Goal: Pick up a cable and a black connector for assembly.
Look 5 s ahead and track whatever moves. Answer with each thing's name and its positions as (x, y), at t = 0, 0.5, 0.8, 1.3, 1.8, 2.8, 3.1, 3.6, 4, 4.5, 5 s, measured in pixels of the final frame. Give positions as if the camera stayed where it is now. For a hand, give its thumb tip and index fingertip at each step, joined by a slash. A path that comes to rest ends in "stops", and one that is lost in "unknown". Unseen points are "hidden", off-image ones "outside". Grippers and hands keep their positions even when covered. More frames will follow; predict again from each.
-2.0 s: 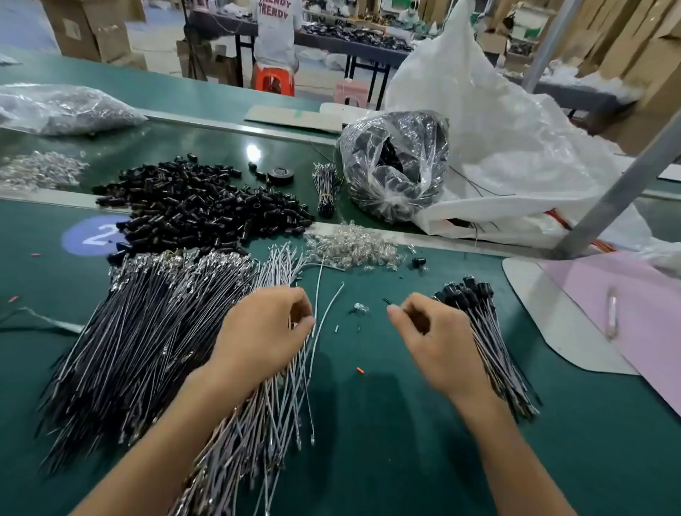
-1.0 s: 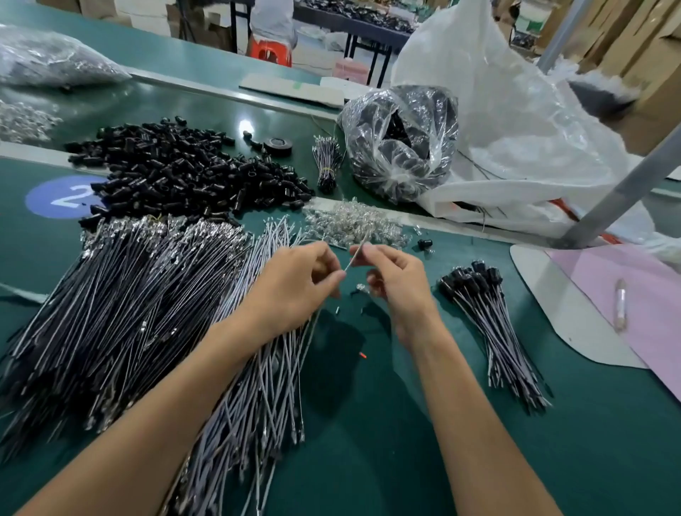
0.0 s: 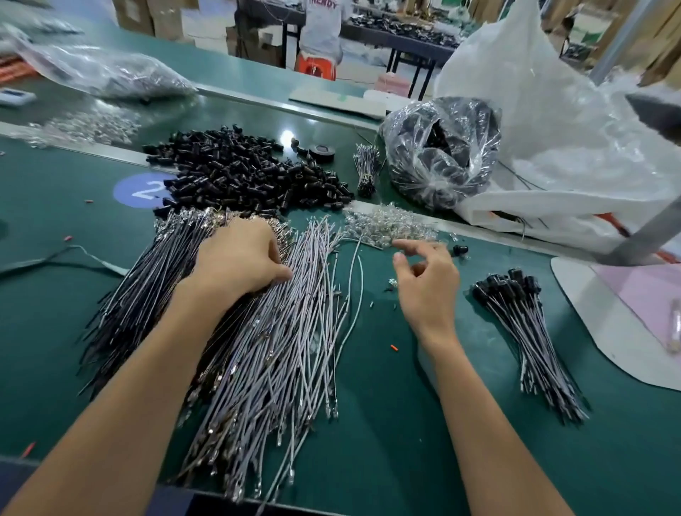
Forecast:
black cable: hidden hidden (279, 268) (310, 271) (376, 286) (366, 293) (344, 289) (365, 248) (361, 258) (363, 253) (386, 245)
grey cable with metal terminal: hidden hidden hidden hidden hidden (284, 237) (320, 237) (348, 243) (357, 257) (359, 252) (382, 246)
left hand: (296, 270)/(279, 268) (287, 239)/(288, 250) (303, 229)/(308, 230) (333, 232)/(333, 230) (284, 227)/(287, 220) (305, 207)/(307, 206) (323, 209)/(324, 207) (335, 234)/(341, 235) (345, 242)/(348, 237) (344, 244)/(350, 236) (276, 207)/(279, 211)
right hand: (399, 252)/(392, 240) (389, 256)/(379, 250) (371, 260)/(361, 254) (326, 260)/(323, 255) (380, 245)/(370, 242) (363, 250)/(349, 250) (336, 248)/(325, 243) (361, 245)/(353, 251) (358, 257)/(354, 258) (363, 253)/(358, 253) (385, 248)/(382, 247)

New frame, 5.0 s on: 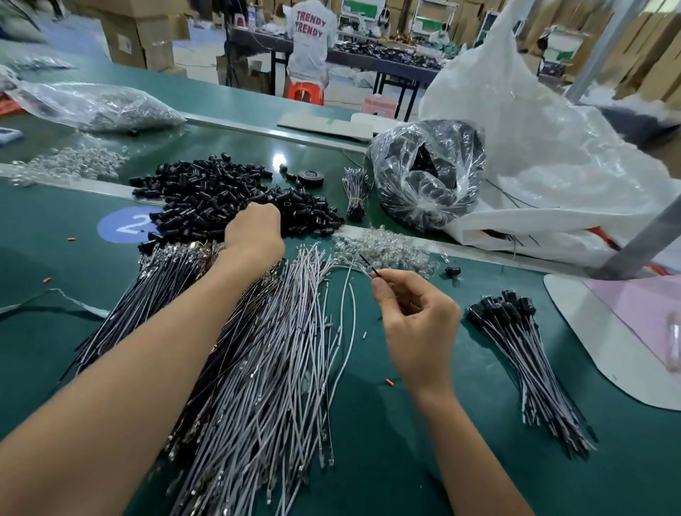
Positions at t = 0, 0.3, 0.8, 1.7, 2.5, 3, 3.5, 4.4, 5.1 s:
black cable: (377, 275) (376, 275) (385, 269) (377, 274) (370, 279) (369, 285) stops
grey cable with metal terminal: (372, 277) (372, 276) (381, 272) (371, 278) (368, 284) stops
black connector: hidden hidden (332, 251) (342, 270) (353, 283) (358, 282) (345, 274) (336, 265) (352, 278)
left hand: (265, 237)/(268, 241) (262, 235)/(266, 236) (328, 257)/(331, 240) (345, 283)/(340, 259) (362, 298)/(356, 277) (354, 287)/(358, 267) (335, 275)/(340, 262) (324, 271)/(326, 257) (340, 281)/(339, 271)
right hand: (375, 278)/(373, 277) (375, 279)/(372, 276) (382, 273)/(379, 274) (376, 279)/(372, 277) (368, 282)/(365, 280) (361, 286)/(371, 287) (360, 290)/(362, 288) (368, 287)/(368, 284) (364, 284)/(363, 285)

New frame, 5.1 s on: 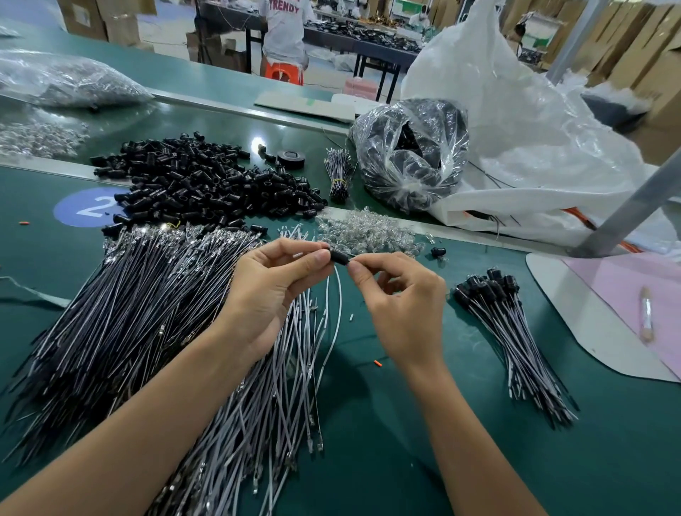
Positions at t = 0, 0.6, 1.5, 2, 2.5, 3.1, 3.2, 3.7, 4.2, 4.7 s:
black cable: (352, 264) (349, 274) (428, 238) (357, 315) (357, 312) (348, 306) (347, 305) (343, 305) (349, 310) (353, 309)
grey cable with metal terminal: (351, 266) (347, 276) (428, 241) (345, 289) (347, 291) (341, 289) (339, 288) (338, 288) (344, 289) (348, 286)
black connector: (337, 256) (342, 267) (446, 229) (331, 247) (339, 255) (329, 257) (329, 260) (327, 258) (334, 258) (338, 256)
left hand: (325, 259)/(324, 249) (330, 268)/(338, 250) (307, 251)/(332, 249) (340, 261)/(346, 250) (346, 263)/(351, 244) (339, 253)/(324, 240) (341, 249)/(328, 240) (312, 232)/(325, 228) (324, 241)/(331, 235) (318, 239)/(328, 231)
right hand: (350, 263)/(348, 264) (333, 281)/(344, 251) (440, 233)/(423, 223) (330, 279)/(339, 241) (333, 277)/(345, 239) (332, 278)/(341, 244) (332, 279)/(340, 247) (334, 278)/(338, 250) (336, 275)/(340, 255) (341, 271)/(343, 256)

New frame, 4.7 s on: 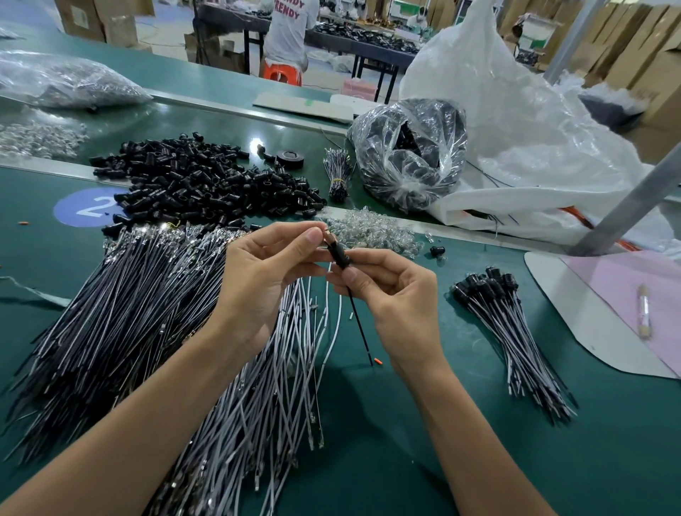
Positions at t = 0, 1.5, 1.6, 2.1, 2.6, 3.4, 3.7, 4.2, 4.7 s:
black cable: (353, 306) (358, 324) (359, 324) (364, 321) (349, 275) (320, 264) (331, 272) (342, 277) (338, 280)
grey cable with metal terminal: (348, 284) (346, 292) (348, 292) (355, 290) (348, 275) (318, 270) (329, 275) (340, 280) (336, 283)
black connector: (338, 254) (338, 265) (340, 264) (346, 247) (348, 235) (341, 237) (352, 254) (362, 263) (358, 268)
small clear plastic insert: hidden hidden hidden hidden hidden hidden (377, 241) (362, 253) (364, 262)
left hand: (319, 237)/(329, 229) (331, 252)/(332, 252) (333, 250)/(335, 245) (350, 264)/(356, 240) (347, 252)/(357, 224) (331, 247)/(337, 240) (348, 266)/(348, 249) (355, 277)/(358, 255) (353, 279)/(354, 265)
right hand: (341, 270)/(344, 254) (333, 277)/(326, 271) (335, 275)/(327, 274) (342, 271)/(335, 274) (333, 272)/(325, 278) (386, 256)/(386, 255) (384, 243)/(374, 236) (368, 257)/(361, 249) (365, 253)/(365, 255)

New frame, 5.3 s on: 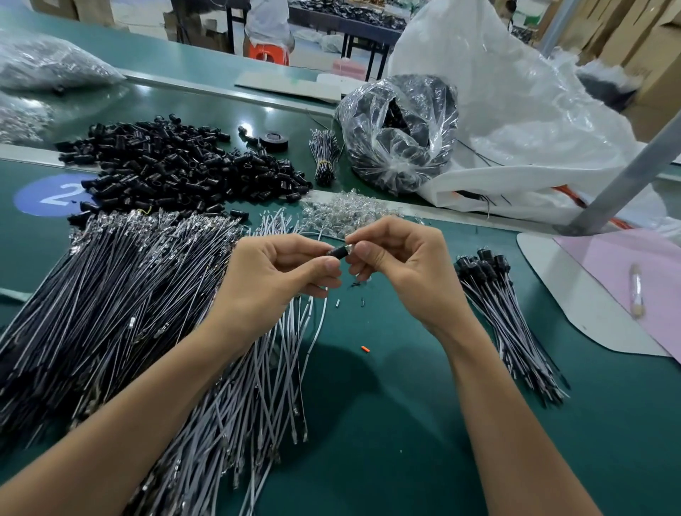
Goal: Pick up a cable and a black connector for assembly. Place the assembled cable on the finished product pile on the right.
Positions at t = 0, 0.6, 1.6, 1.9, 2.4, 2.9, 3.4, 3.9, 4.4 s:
black cable: (317, 264) (323, 265) (327, 276) (340, 256) (535, 311) (548, 346) stops
grey cable with metal terminal: (315, 267) (320, 269) (325, 279) (340, 259) (535, 316) (546, 344) stops
black connector: (338, 253) (343, 260) (346, 268) (360, 239) (532, 263) (537, 293) stops
black cable: hidden hidden hidden hidden hidden hidden hidden (241, 241) (351, 237)
left hand: (337, 265)/(338, 252) (342, 270)/(344, 256) (344, 279)/(347, 265) (359, 267)/(347, 243) (281, 249)/(272, 244) (234, 218)/(237, 200) (240, 272)/(232, 273) (271, 189)/(265, 185) (240, 230)/(238, 223)
right hand: (352, 248)/(348, 243) (358, 256)/(355, 256) (348, 268)/(344, 255) (364, 224)/(357, 228) (508, 247)/(518, 254) (329, 251)/(315, 251) (317, 268)/(305, 267) (287, 260)/(277, 253) (348, 219)/(348, 219)

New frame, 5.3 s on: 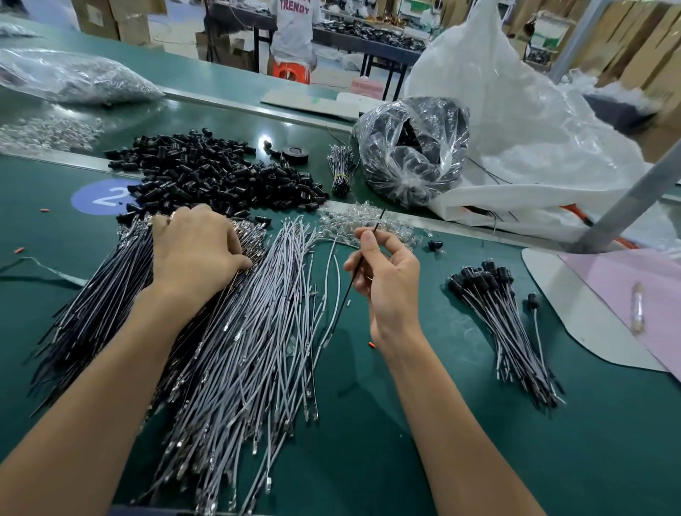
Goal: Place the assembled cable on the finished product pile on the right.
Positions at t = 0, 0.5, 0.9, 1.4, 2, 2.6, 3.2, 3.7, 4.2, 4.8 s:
grey cable: hidden hidden (274, 250) (271, 236) (294, 182) (280, 191) (238, 243) (244, 303) (249, 244) (361, 254)
left hand: (253, 258)/(241, 255) (278, 278)/(249, 269) (278, 256)/(267, 260) (280, 243)/(271, 236) (295, 185)/(297, 186) (286, 171)/(292, 186) (266, 241)/(257, 233) (252, 302)/(244, 312) (248, 254)/(250, 248) (334, 304)/(340, 301)
right hand: (363, 234)/(353, 235) (358, 236)/(347, 241) (354, 237)/(344, 241) (351, 238)/(343, 243) (362, 236)/(361, 226) (367, 234)/(363, 233) (370, 233)/(366, 235) (365, 235)/(361, 237) (352, 239)/(346, 238) (373, 227)/(364, 226)

